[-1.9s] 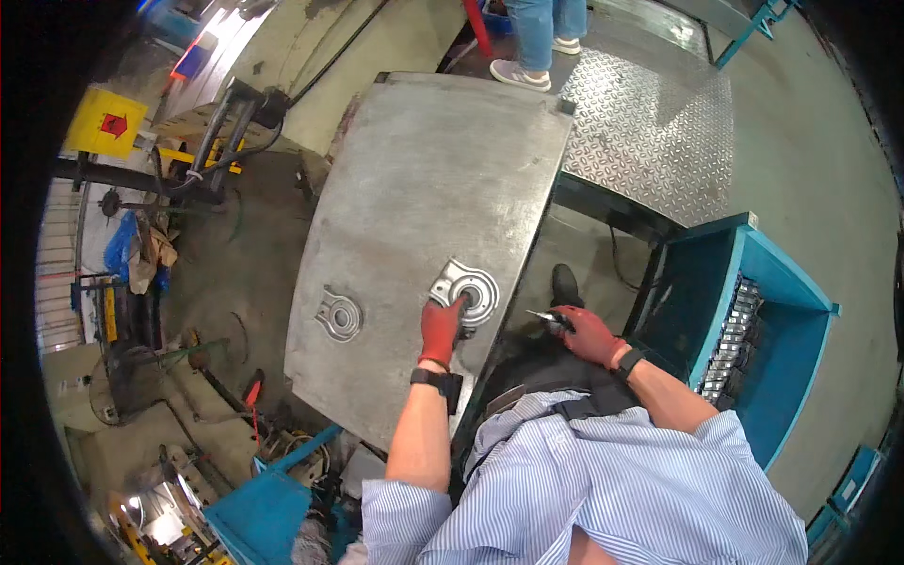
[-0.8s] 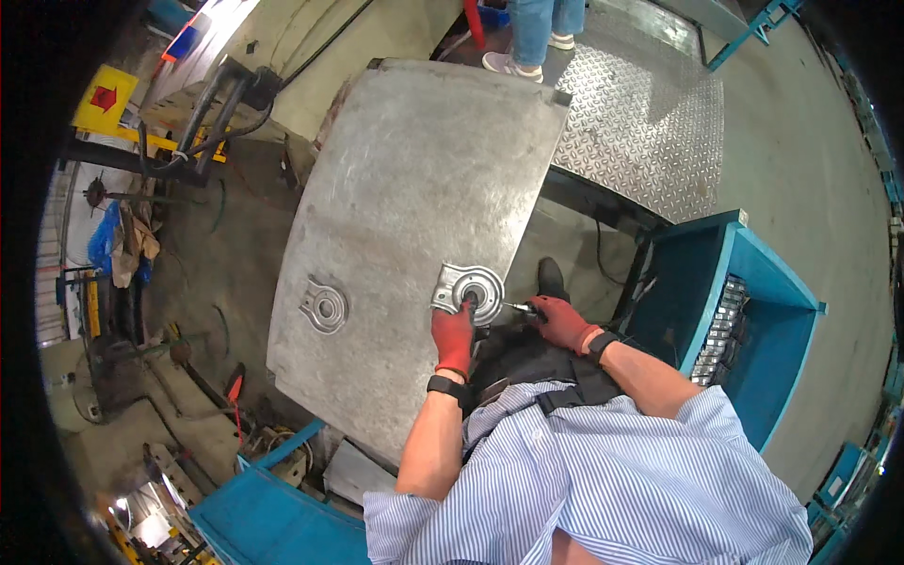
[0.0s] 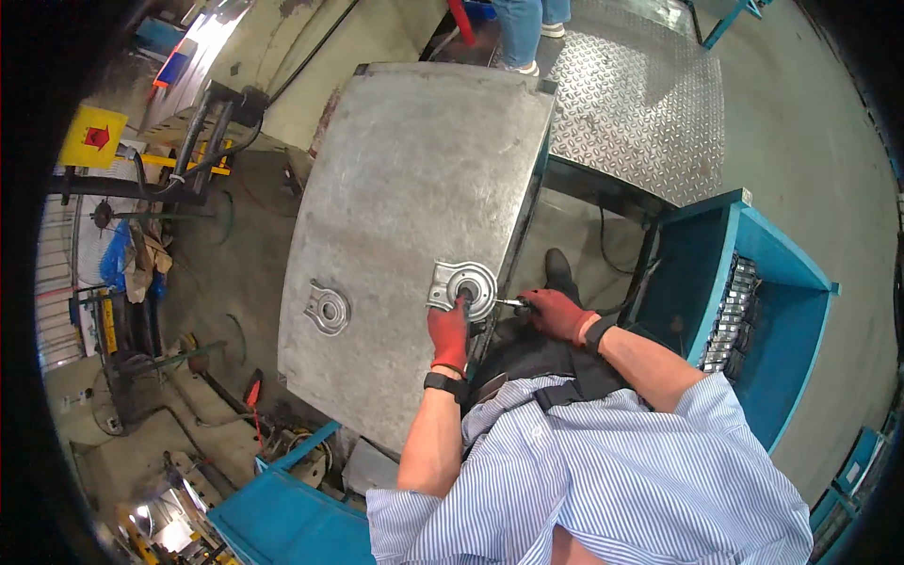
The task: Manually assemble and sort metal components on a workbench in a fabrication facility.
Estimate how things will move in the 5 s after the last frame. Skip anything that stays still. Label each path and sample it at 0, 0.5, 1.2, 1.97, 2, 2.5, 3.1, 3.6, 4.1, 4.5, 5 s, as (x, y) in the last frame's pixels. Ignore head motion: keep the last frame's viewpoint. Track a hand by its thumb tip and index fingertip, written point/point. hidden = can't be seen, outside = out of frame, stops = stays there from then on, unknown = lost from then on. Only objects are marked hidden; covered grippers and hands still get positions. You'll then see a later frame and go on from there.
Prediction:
handheld deburring tool: (520, 304) (524, 302) (553, 302) (562, 272) (570, 267) (620, 192) (651, 201) (637, 189) (606, 187) (588, 214) (584, 284)
stamped metal ring bracket: (465, 288) (462, 291) (318, 322) (317, 304) stops
stamped metal ring bracket: hidden hidden hidden hidden hidden hidden outside (266, 34) (415, 241) (438, 253) (433, 246)
stamped metal ring bracket: hidden hidden hidden hidden hidden hidden hidden (270, 19) (409, 241) (436, 255) (431, 253)
left hand: (467, 296)/(456, 288) (473, 291)/(460, 282) (336, 318)/(327, 320) (335, 313)/(326, 315) (334, 312)/(323, 315) (272, 20)/(253, 26) (285, 5)/outside (293, 38)/(261, 32) (419, 257)/(415, 249) (432, 261)/(411, 259) (427, 258)/(418, 256)
right hand: (537, 317)/(527, 298) (536, 307)/(529, 291) (558, 309)/(553, 293) (574, 285)/(569, 272) (578, 280)/(574, 267) (627, 205)/(623, 194) (651, 210)/(651, 201) (639, 195)/(634, 187) (615, 191)/(604, 184) (593, 220)/(583, 209) (587, 296)/(578, 278)

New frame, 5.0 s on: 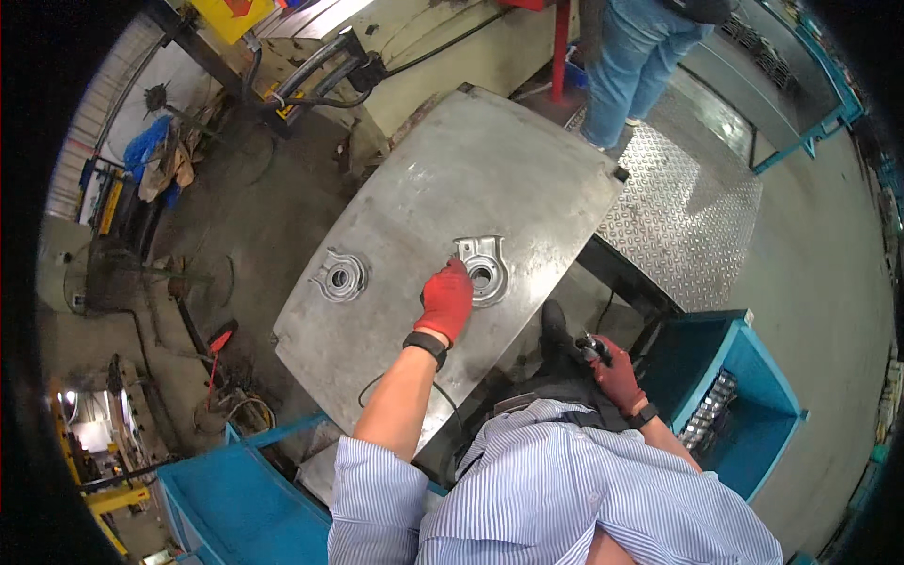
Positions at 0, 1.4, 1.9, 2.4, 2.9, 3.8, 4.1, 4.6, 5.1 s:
handheld deburring tool: (599, 349) (518, 366) (518, 366) (517, 365) (521, 362) (568, 367) (566, 365) (573, 370) (578, 366)
stamped metal ring bracket: (480, 270) (472, 340) (473, 338) (471, 339) (469, 340) (341, 268) (341, 259) (344, 256) (350, 252)
left hand: (470, 279)/(462, 273) (471, 349)/(457, 357) (474, 347)/(460, 354) (471, 349)/(455, 355) (467, 349)/(455, 356) (328, 275)/(330, 285) (327, 267)/(334, 279) (329, 263)/(334, 273) (383, 261)/(370, 258)
right hand: (598, 360)/(595, 342) (523, 380)/(520, 362) (525, 380)/(519, 362) (524, 381)/(520, 362) (522, 372)/(521, 354) (567, 376)/(568, 358) (569, 380)/(568, 361) (575, 382)/(575, 363) (578, 383)/(581, 363)

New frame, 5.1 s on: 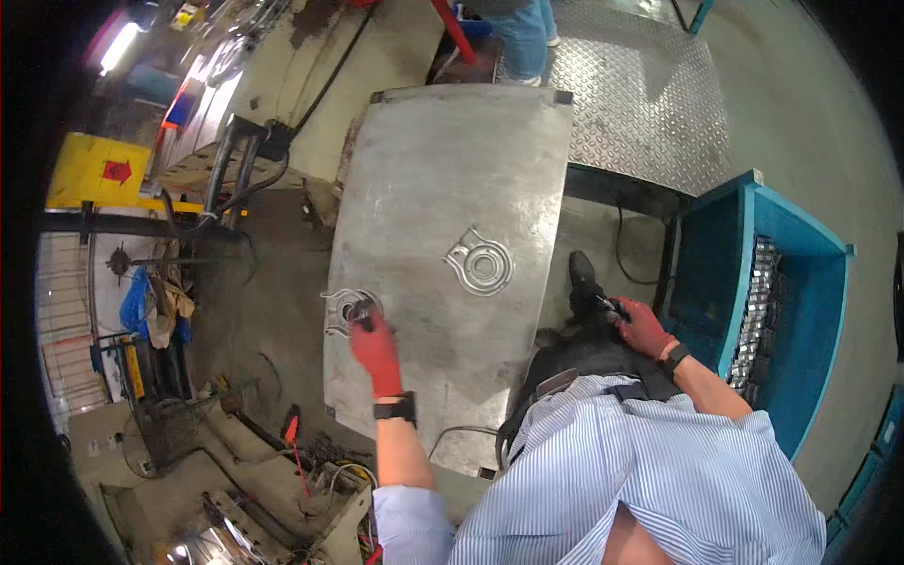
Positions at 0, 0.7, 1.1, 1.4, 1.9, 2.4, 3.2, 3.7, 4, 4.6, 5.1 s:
handheld deburring tool: (614, 307) (595, 314) (565, 328) (562, 321) (559, 325) (560, 322) (574, 323) (608, 309) (613, 306) (625, 274) (661, 217)
stamped metal ring bracket: (480, 264) (508, 292) (512, 311) (513, 308) (509, 309) (509, 308) (499, 319) (337, 320) (355, 308) (348, 316) (348, 316)
left hand: (382, 303)/(371, 306) (517, 299)/(515, 305) (516, 320)/(512, 321) (516, 319)/(509, 320) (513, 320)/(504, 324) (514, 320)/(505, 318) (493, 330)/(494, 338) (329, 329)/(347, 328) (352, 319)/(352, 319) (286, 218)/(265, 212) (296, 57)/(277, 65)
right hand: (622, 323)/(616, 302) (601, 328)/(594, 308) (572, 341)/(565, 319) (573, 337)/(566, 315) (573, 336)/(565, 315) (576, 334)/(568, 314) (582, 332)/(573, 315) (612, 319)/(606, 302) (615, 317)/(612, 299) (627, 286)/(625, 272) (661, 222)/(657, 214)

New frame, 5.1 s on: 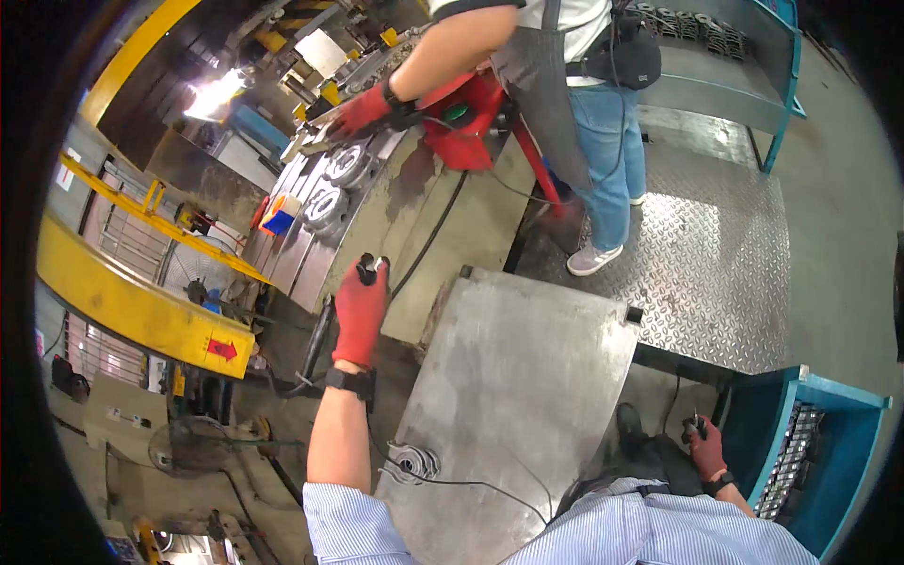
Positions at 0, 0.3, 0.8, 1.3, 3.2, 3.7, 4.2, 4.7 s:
handheld deburring tool: (699, 427) (711, 421) (711, 435) (711, 419) (588, 538) (577, 527) stops
stamped metal ring bracket: (347, 164) (349, 154) (354, 151) (411, 196) (507, 547) (523, 526) stops
stamped metal ring bracket: (349, 169) (352, 160) (354, 157) (410, 204) (520, 480) stops
left hand: (391, 264)/(373, 259) (378, 175)/(347, 162) (393, 179)/(363, 144) (434, 224)/(400, 192) (515, 542)/(509, 543) (535, 525)/(529, 525) stops
right hand: (697, 432)/(696, 422) (709, 428)/(709, 420) (707, 436)/(709, 433) (711, 425)/(712, 417) (595, 547)/(589, 534) (584, 538)/(581, 523) stops

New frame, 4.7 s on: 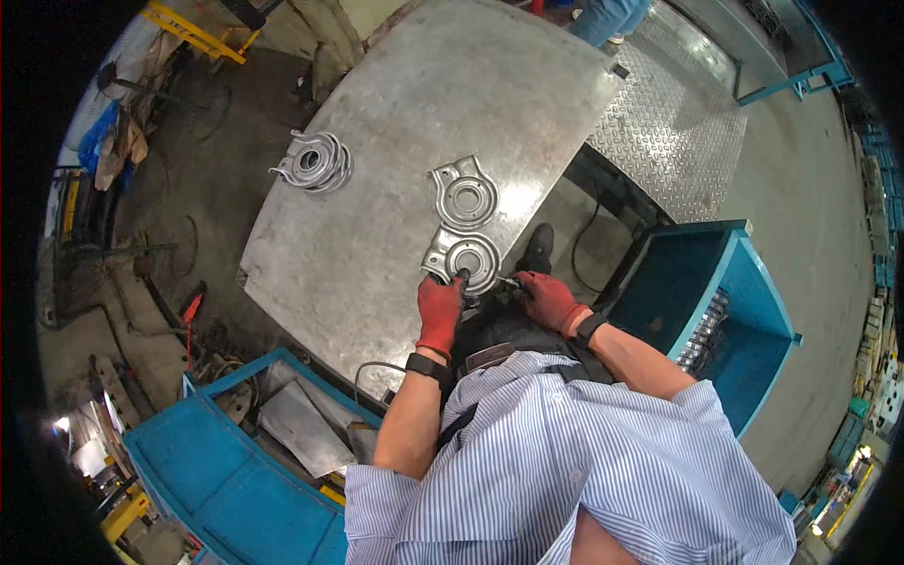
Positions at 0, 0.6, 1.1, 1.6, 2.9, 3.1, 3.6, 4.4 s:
handheld deburring tool: (516, 284) (517, 280) (527, 275) (574, 284) (529, 268) stops
stamped metal ring bracket: (463, 260) (464, 258) (441, 260) (297, 223) (299, 211) stops
stamped metal ring bracket: (465, 195) (465, 195) (465, 195) (465, 195) (488, 231) stops
left hand: (469, 273)/(457, 273) (472, 274)/(461, 270) (445, 272)/(443, 269) (300, 238)/(300, 237) (483, 244)/(470, 255) (476, 245)/(460, 256) (487, 242)/(472, 245) (486, 243)/(470, 248)
right hand: (530, 300)/(522, 276) (528, 296)/(522, 273) (536, 288)/(528, 267) (577, 295)/(576, 275) (536, 284)/(534, 261) stops

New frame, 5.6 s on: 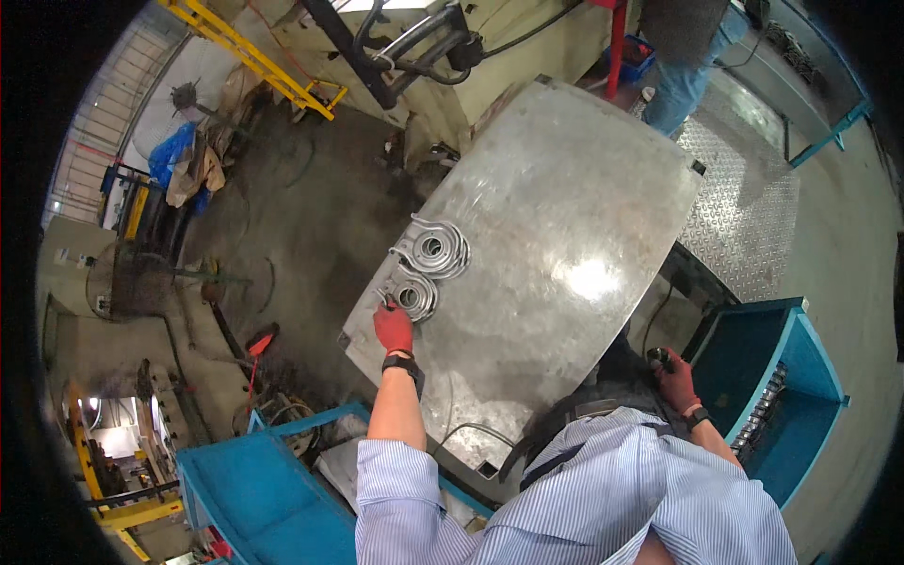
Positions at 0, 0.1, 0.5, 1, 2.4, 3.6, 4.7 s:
handheld deburring tool: (662, 359) (665, 358) (662, 346) (695, 302) (723, 303) (703, 276) (661, 381)
stamped metal ring bracket: hidden hidden outside outside outside (566, 257) (532, 271)
stamped metal ring bracket: hidden hidden outside outside outside (565, 271) (567, 270)
left hand: (396, 299)/(394, 304) (400, 298)/(398, 303) (396, 308)/(378, 318) (475, 72)/(453, 59) outside (573, 281)/(558, 275) (518, 280)/(507, 272)
right hand: (662, 368)/(662, 353) (664, 368)/(664, 352) (661, 358)/(664, 343) (694, 311)/(693, 303) (722, 306)/(721, 299) (705, 278)/(700, 273) (657, 394)/(662, 376)

